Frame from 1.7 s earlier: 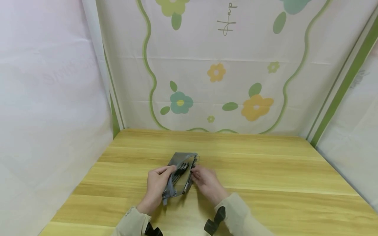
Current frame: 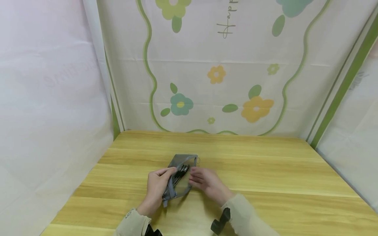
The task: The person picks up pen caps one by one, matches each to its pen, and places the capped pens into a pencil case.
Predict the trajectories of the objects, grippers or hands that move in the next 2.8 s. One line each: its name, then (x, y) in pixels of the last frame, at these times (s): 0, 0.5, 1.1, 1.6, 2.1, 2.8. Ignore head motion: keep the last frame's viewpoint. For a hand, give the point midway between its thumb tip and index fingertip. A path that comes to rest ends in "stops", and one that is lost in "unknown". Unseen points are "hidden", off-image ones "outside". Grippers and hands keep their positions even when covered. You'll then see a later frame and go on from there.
gray mesh pencil case: (179, 176) (181, 179) (180, 183) (181, 183) stops
left hand: (176, 170) (178, 172) (179, 173) (179, 170) (183, 168) (188, 163)
right hand: (192, 173) (209, 173) (217, 173) (234, 170) (252, 167) (260, 162)

